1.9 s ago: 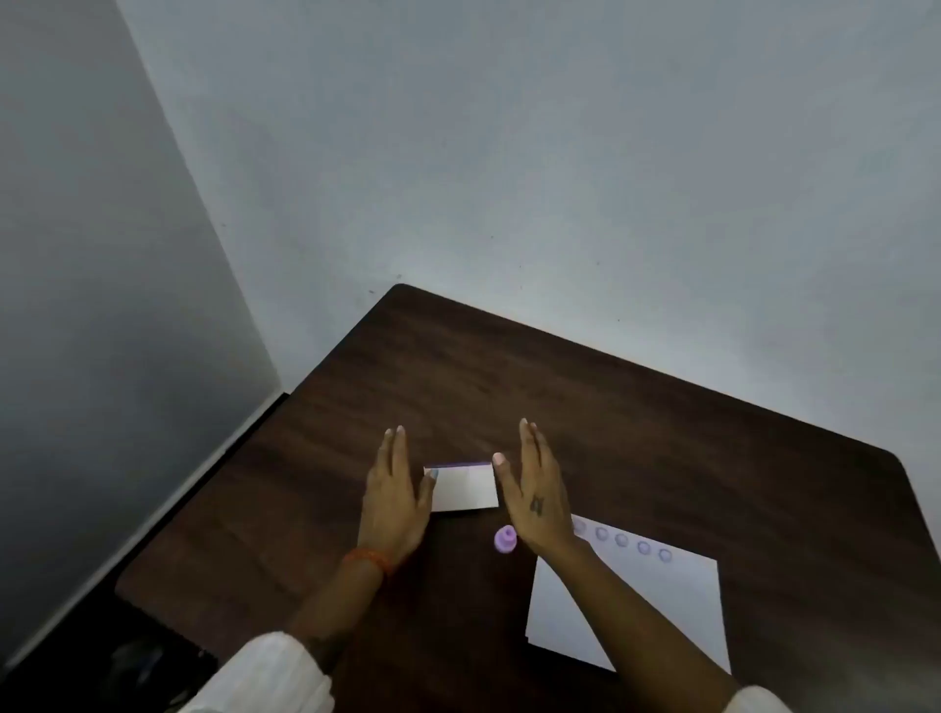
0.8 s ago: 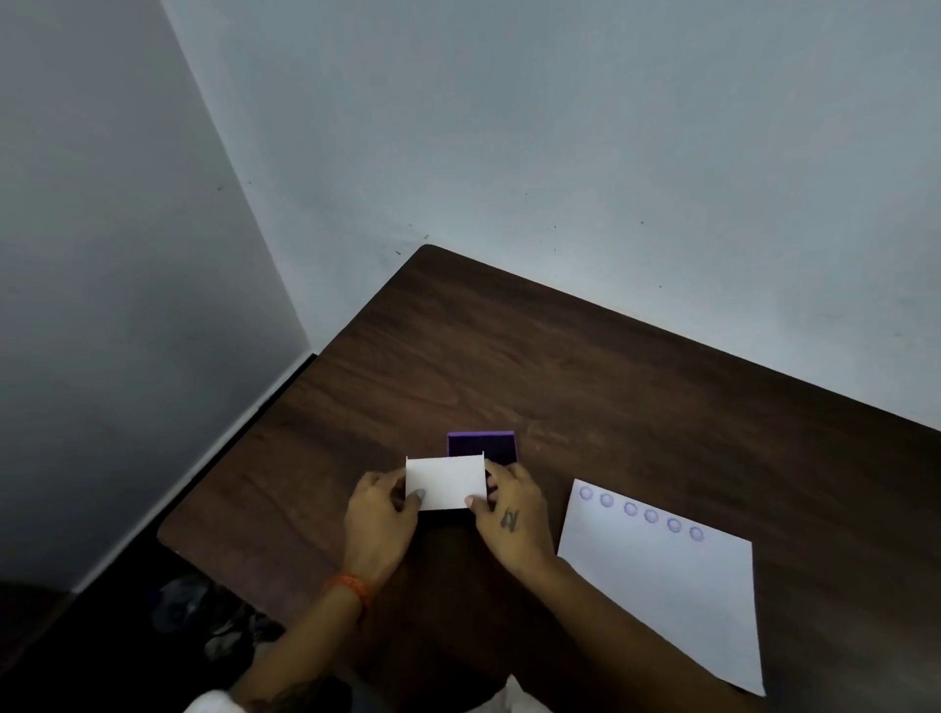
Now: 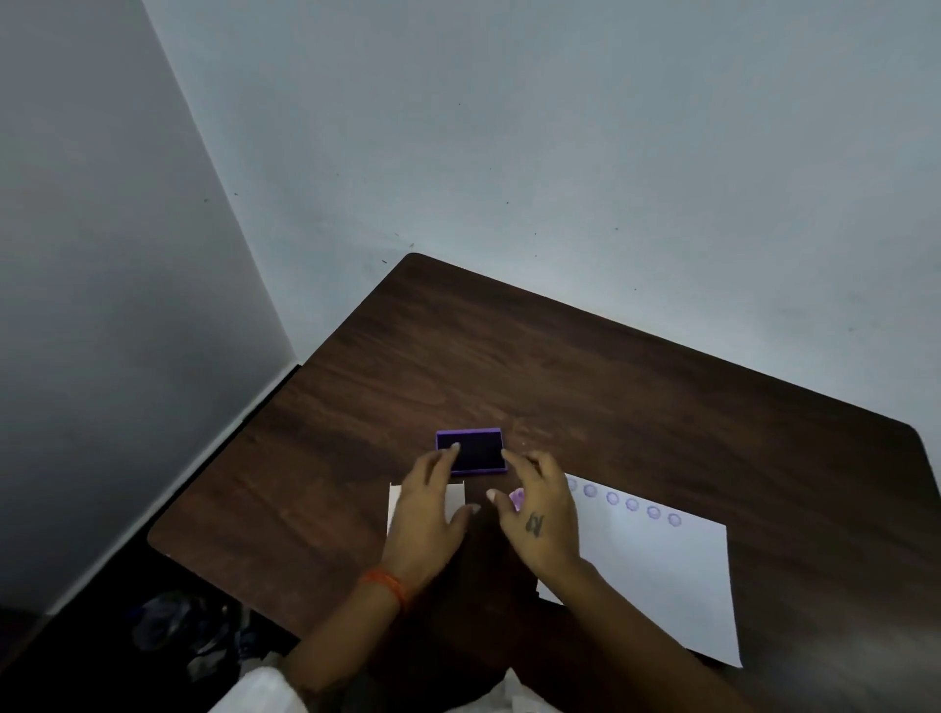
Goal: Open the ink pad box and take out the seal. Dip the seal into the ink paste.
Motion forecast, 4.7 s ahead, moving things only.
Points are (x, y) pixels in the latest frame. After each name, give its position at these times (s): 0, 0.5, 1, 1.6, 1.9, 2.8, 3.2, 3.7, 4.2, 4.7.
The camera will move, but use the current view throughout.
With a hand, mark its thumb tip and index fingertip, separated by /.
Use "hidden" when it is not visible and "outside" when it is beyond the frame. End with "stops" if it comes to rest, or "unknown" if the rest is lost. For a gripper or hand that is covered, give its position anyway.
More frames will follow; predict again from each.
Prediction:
small purple seal stamp: (518, 498) (520, 498) (527, 491) (540, 477) (557, 472) (521, 448) (456, 447) (450, 452) (452, 440) (449, 442)
left hand: (474, 501)/(454, 438) (512, 502)/(519, 488) (524, 498)/(524, 477) (523, 498)/(521, 477) (524, 515)/(525, 494) (455, 469)/(431, 411) (453, 466)/(439, 415) stops
right hand: (489, 488)/(505, 446) (513, 494)/(515, 490) (527, 479)/(527, 480) (539, 478)/(529, 470) (559, 480)/(549, 470) (520, 455)/(517, 438) (462, 444)/(450, 438) (458, 457)/(443, 438) (457, 436)/(454, 442) (455, 438)/(449, 436)

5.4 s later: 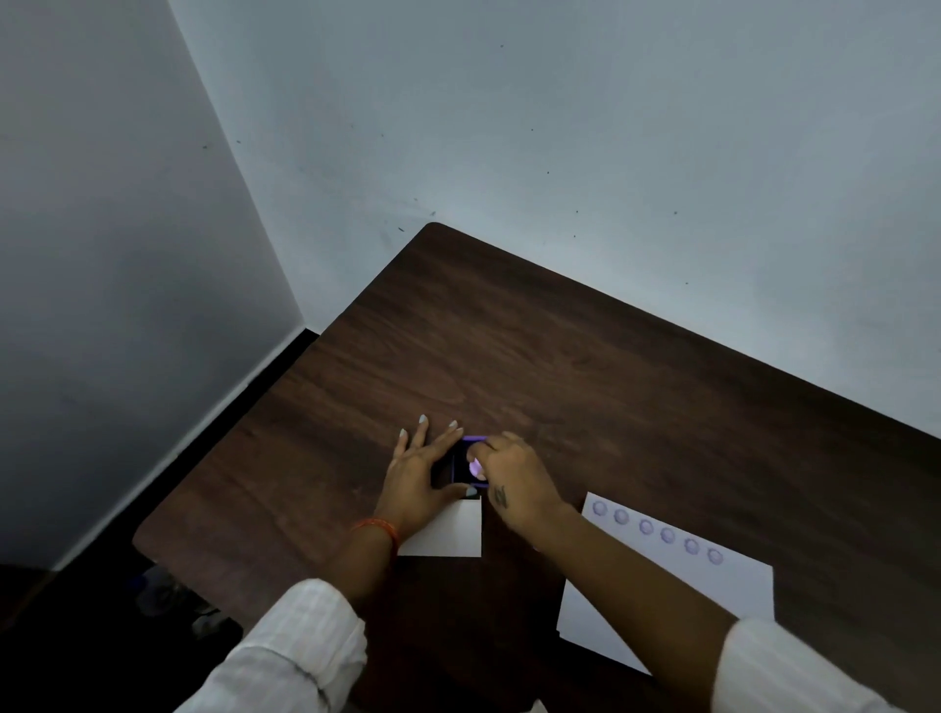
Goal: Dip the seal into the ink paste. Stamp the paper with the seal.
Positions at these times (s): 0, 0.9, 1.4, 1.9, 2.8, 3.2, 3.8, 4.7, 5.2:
small purple seal stamp: (478, 468) (494, 468) (497, 464) (512, 465) (503, 452) (499, 452) (542, 453) (819, 600) (777, 574)
left hand: (471, 481)/(460, 419) (472, 483)/(459, 419) (473, 483)/(460, 419) (473, 482)/(459, 419) (472, 481)/(459, 418) (474, 481)/(461, 418) (475, 479)/(456, 415) (685, 582)/(674, 513) (714, 601)/(709, 522)
right hand: (479, 459)/(469, 448) (498, 471)/(487, 451) (501, 460)/(492, 456) (512, 455)/(506, 446) (505, 449)/(499, 434) (505, 460)/(497, 431) (537, 461)/(533, 443) (822, 609)/(805, 587) (783, 567)/(779, 556)

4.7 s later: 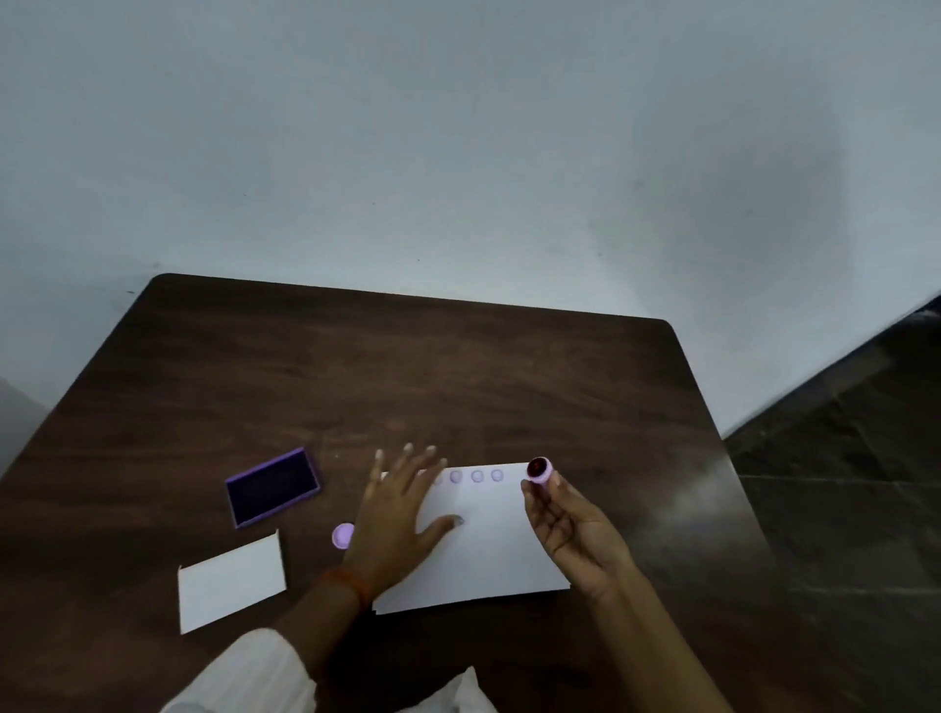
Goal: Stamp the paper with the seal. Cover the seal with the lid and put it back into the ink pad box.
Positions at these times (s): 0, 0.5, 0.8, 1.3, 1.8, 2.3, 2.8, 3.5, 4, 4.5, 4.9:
small purple seal stamp: (541, 472) (534, 466) (516, 471) (513, 473) (510, 474) (510, 475) (529, 448) (495, 518) (477, 532) (386, 540) (381, 539)
round purple seal cap: (343, 537) (343, 537) (343, 537) (343, 537) (343, 537) (343, 537) (343, 537) (345, 535) (348, 541) (363, 545) (361, 544)
left hand: (461, 510)/(445, 457) (505, 513)/(488, 451) (502, 513)/(485, 451) (503, 514)/(486, 452) (503, 514)/(486, 452) (504, 515)/(487, 453) (503, 505)/(481, 440) (356, 555)/(341, 505) (358, 546)/(355, 520) (383, 553)/(379, 514) (378, 552)/(373, 511)
right hand: (544, 477)/(531, 467) (533, 459)/(534, 452) (514, 473)/(513, 462) (512, 481)/(508, 466) (512, 480)/(505, 464) (511, 482)/(505, 465) (523, 445)/(524, 443) (498, 520)/(485, 517) (480, 531)/(468, 523) (380, 535)/(382, 512) (369, 535)/(368, 522)

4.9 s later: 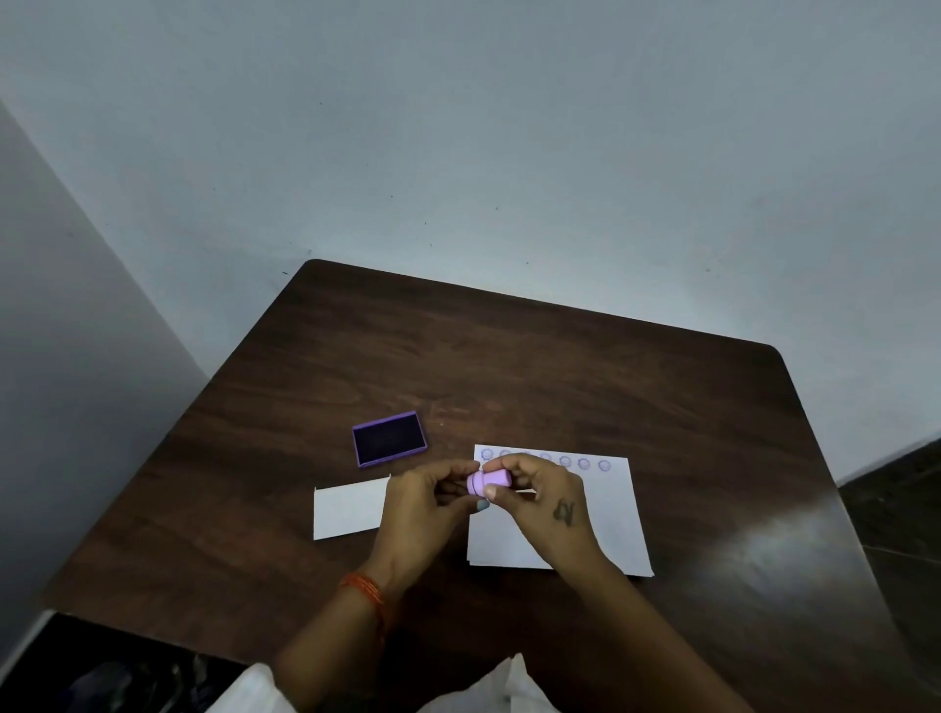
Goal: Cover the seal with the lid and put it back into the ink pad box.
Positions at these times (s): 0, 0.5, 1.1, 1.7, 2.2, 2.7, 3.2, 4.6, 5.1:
white ink pad lid: (351, 507) (351, 507) (351, 507) (351, 507) (351, 507) (354, 508) (371, 456) (389, 447) (390, 446)
small purple seal stamp: (494, 481) (494, 474) (481, 474) (449, 463) (438, 467) stops
round purple seal cap: (475, 484) (478, 476) (470, 476) (443, 469) stops
left hand: (486, 496)/(484, 461) (489, 486)/(486, 461) (482, 482)/(478, 462) (427, 488)/(419, 442) (362, 487)/(353, 450) (331, 520)/(309, 491) (349, 466)/(325, 440) (364, 447)/(354, 435) (363, 445)/(352, 434)
right hand: (481, 478)/(481, 468) (484, 470)/(484, 463) (475, 465)/(475, 469) (446, 449)/(443, 470) (403, 478)/(412, 439) (377, 513)/(386, 469) (392, 456)/(402, 424) (410, 439)/(423, 421) (412, 435)/(422, 422)

